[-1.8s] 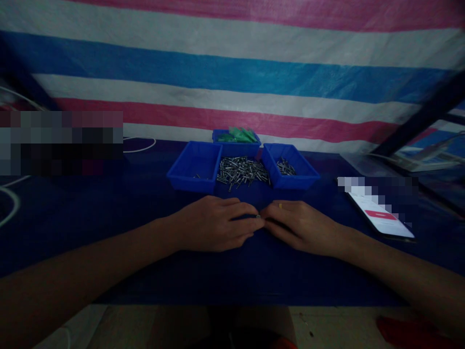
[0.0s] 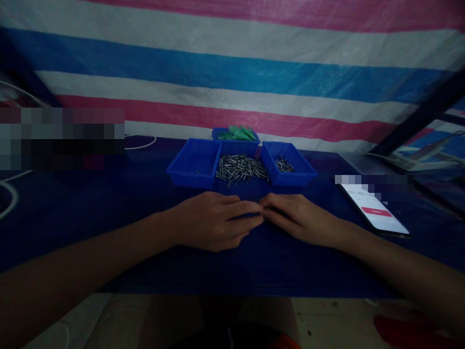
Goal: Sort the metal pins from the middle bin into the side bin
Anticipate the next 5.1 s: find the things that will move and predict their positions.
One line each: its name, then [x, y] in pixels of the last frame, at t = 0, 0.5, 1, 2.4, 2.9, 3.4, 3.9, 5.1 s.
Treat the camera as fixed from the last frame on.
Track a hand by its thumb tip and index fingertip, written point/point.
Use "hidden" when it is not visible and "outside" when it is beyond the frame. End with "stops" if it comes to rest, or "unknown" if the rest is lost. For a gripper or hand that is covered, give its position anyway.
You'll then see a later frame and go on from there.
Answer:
silver metal pin: [262, 210] [256, 211] [255, 210] [253, 210] [259, 214] [258, 217] [255, 218] hidden
left hand: [244, 231]/[260, 221] [242, 225]/[254, 217] [241, 226]/[256, 218] [240, 218]/[241, 217] [243, 231]/[260, 222] [242, 234]/[257, 226] [243, 232]/[251, 224] [217, 176]/[203, 171]
right hand: [262, 214]/[259, 216] [265, 214]/[262, 215] [266, 214]/[262, 213] [263, 216]/[260, 217] [262, 219]/[259, 221] [263, 220]/[264, 222] [267, 224]/[264, 225] [267, 211]/[258, 206]

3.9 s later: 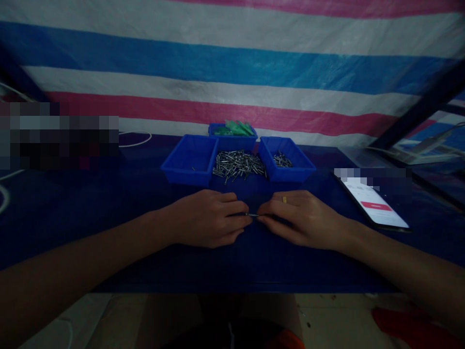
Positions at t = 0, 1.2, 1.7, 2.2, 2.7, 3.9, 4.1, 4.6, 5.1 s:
silver metal pin: [253, 215] hidden [198, 168] stops
left hand: [242, 228]/[250, 221] [215, 172]/[200, 168] [233, 215]/[231, 212] [230, 253]/[248, 242] [204, 274]/[239, 250] [233, 213]/[235, 210] [232, 212]/[234, 210] [227, 257]/[236, 262] [221, 313]/[215, 254]
right hand: [265, 220]/[262, 221] [265, 208]/[256, 203] [270, 211]/[259, 209] [300, 228]/[291, 223] [296, 229]/[290, 227] [319, 267]/[282, 265] [387, 252]/[305, 250] [353, 176]/[330, 189] [283, 249]/[289, 246]

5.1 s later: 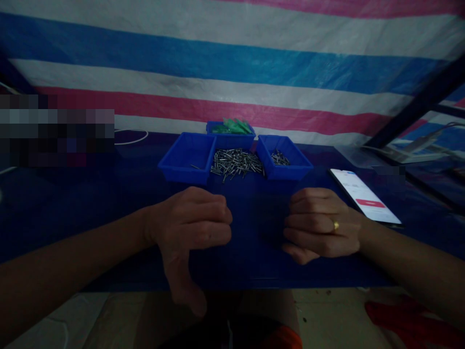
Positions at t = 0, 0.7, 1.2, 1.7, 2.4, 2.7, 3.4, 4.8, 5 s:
left hand: [220, 309]/[213, 252] [229, 235]/[207, 235] [227, 199]/[229, 190] [231, 205]/[232, 190] [178, 281]/[229, 211] [173, 282]/[232, 212] [170, 282]/[241, 213] [202, 253]/[237, 207] [225, 199]/[225, 196]
right hand: [281, 246]/[286, 243] [261, 215]/[248, 201] [255, 232]/[241, 192] [254, 235]/[241, 193] unknown

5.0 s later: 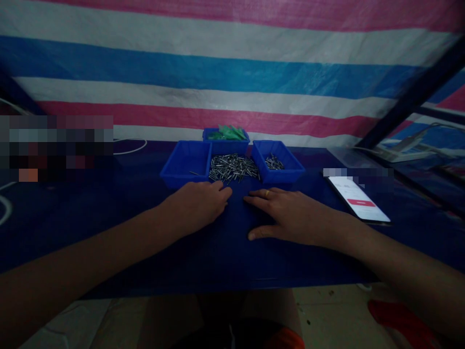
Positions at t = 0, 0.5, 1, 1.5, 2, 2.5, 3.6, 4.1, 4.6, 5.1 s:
left hand: [221, 205]/[221, 201] [225, 202]/[222, 199] [227, 204]/[225, 198] [229, 214]/[218, 219] [226, 202]/[226, 190] [225, 204]/[220, 206] [235, 206]/[234, 201] [232, 206]/[232, 204] [235, 209]/[236, 208] [231, 211]/[231, 211]
right hand: [248, 237]/[242, 199] [245, 207]/[244, 198] [247, 210]/[244, 202] [247, 210]/[244, 201] [246, 211]/[242, 199] [246, 210]/[246, 202] [243, 210]/[247, 212] [242, 208]/[248, 210] [240, 213]/[247, 213] [238, 221]/[246, 213]

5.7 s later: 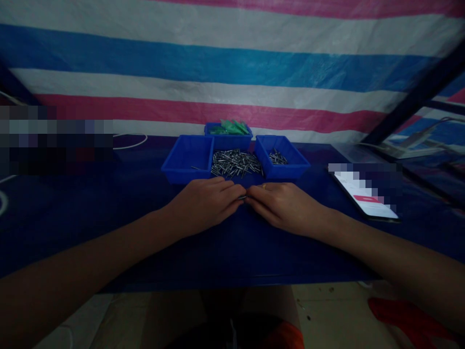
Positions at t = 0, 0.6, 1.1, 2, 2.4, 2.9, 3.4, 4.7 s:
right hand: [248, 202]/[252, 205] [248, 201]/[253, 204] [246, 211]/[249, 210] [248, 201]/[251, 204] [249, 203]/[253, 205] [248, 200]/[250, 201] [250, 201]/[245, 200] [251, 197]/[246, 193]

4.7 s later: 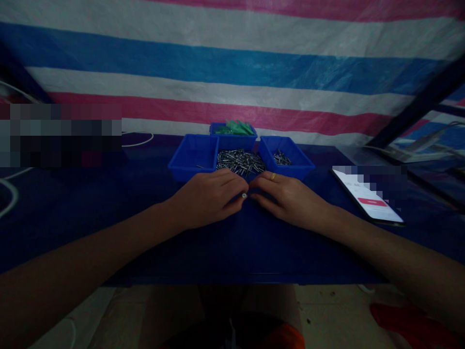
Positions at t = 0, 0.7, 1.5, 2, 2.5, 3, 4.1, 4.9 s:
left hand: [242, 197]/[244, 194] [213, 164]/[211, 161] [206, 167]/[212, 162] [205, 164]/[206, 164] [218, 168]/[209, 166] [237, 210]/[238, 208] [233, 210]/[233, 212] [233, 212]/[232, 212]
right hand: [254, 197]/[249, 193] [260, 193]/[258, 185] [255, 196]/[250, 178] [254, 196]/[250, 179] [254, 196]/[249, 176] [254, 195]/[252, 176] [254, 195]/[252, 176] [260, 194]/[252, 197]

